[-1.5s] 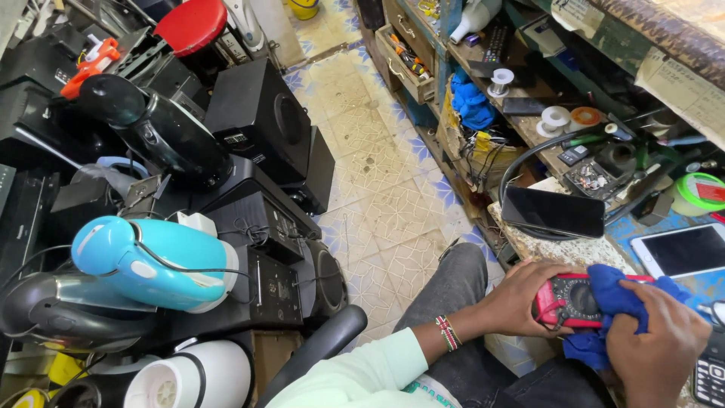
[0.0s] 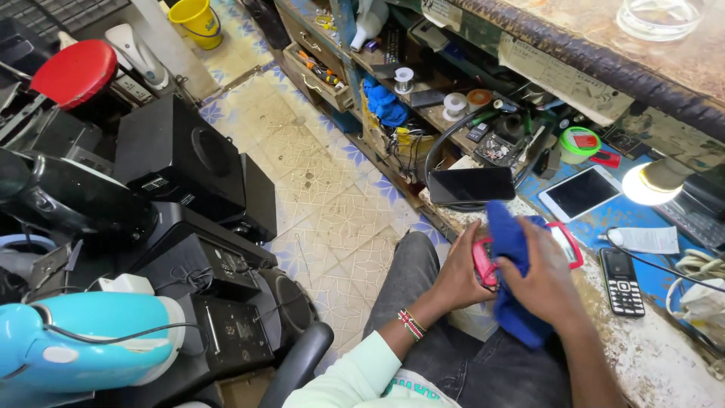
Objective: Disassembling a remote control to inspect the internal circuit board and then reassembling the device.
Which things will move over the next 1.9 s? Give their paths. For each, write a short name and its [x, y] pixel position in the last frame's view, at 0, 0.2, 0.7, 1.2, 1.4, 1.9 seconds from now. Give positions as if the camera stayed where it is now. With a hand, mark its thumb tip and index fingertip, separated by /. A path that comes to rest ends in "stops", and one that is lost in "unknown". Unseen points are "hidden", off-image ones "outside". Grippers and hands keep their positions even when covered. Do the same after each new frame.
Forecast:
red digital multimeter: [527, 254] [542, 250] [520, 252] [507, 274] [502, 277] [512, 271]
blue cleaning cloth: [512, 263] [486, 246] [543, 245] [534, 265] [530, 265] [539, 254]
left hand: [500, 291]/[479, 226] [486, 290]/[480, 227] [516, 289]/[499, 230] [503, 309]/[488, 248] [508, 326]/[484, 254] [507, 267]/[491, 271]
right hand: [504, 261]/[520, 218] [477, 274]/[481, 243] [543, 258]/[551, 226] [520, 282]/[547, 253] [517, 280]/[548, 252] [526, 262]/[554, 245]

